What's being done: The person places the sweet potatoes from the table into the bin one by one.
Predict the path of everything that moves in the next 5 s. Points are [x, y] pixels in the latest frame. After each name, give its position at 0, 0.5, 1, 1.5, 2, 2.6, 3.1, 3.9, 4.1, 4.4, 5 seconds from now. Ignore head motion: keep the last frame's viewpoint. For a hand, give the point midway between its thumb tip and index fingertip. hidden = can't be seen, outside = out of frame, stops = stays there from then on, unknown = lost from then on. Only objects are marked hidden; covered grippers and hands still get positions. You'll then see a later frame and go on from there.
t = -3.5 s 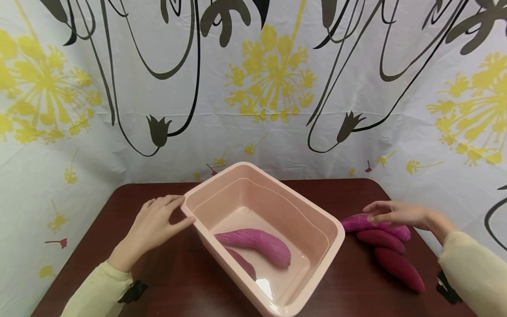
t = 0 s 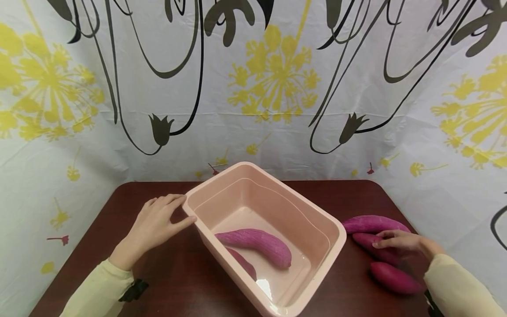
slender purple sweet potato: [376, 247] [376, 248] [377, 247] [380, 241] [380, 232] [379, 224] [377, 211] [369, 194] [365, 189] [356, 183] [332, 177]
right hand: [380, 245] [379, 246] [381, 244] [384, 237] [382, 227] [379, 218] [379, 206] [371, 187] [367, 183] [359, 176] [333, 173]

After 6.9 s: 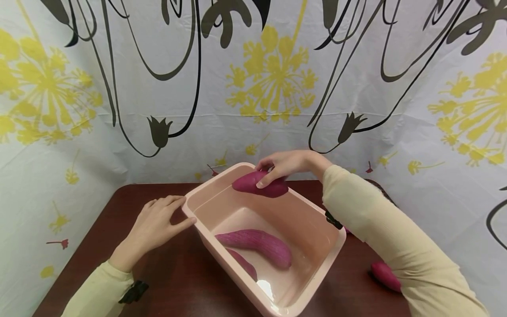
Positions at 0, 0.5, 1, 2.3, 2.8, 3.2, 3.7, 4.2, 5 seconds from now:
slender purple sweet potato: [261, 184] [251, 193] [247, 204] [246, 240] [247, 242] [247, 243] [248, 249] [249, 253] [249, 253]
right hand: [261, 181] [252, 190] [247, 200] [248, 239] [251, 241] [251, 242] [250, 240] [251, 225] [260, 207]

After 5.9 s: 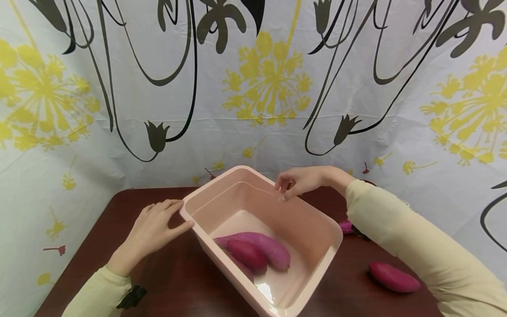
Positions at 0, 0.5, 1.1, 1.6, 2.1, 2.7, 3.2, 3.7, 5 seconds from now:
right hand: [284, 195] [303, 191] [326, 192] [344, 197] [355, 209] [366, 232] [372, 247] [380, 258] [383, 273]

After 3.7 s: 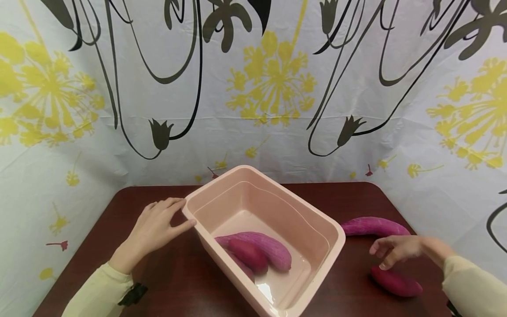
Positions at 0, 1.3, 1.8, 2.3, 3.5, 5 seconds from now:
plump reddish-purple sweet potato: [396, 282] [397, 282] [396, 281] [394, 278] [380, 265] [374, 234]
right hand: [383, 261] [386, 276] [384, 274] [380, 270] [364, 257] [358, 226]

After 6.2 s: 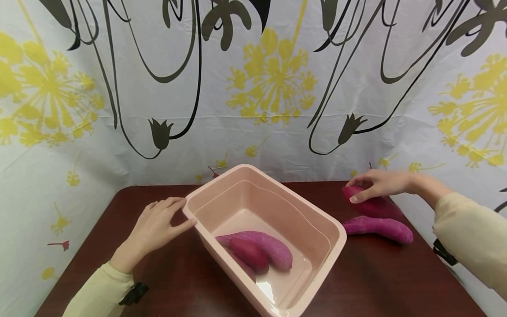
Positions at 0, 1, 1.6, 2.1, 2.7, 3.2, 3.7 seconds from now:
plump reddish-purple sweet potato: [369, 202] [351, 187] [341, 182] [325, 178] [302, 181] [281, 187] [267, 197]
right hand: [354, 196] [335, 181] [324, 175] [308, 175] [286, 180] [265, 186] [252, 198]

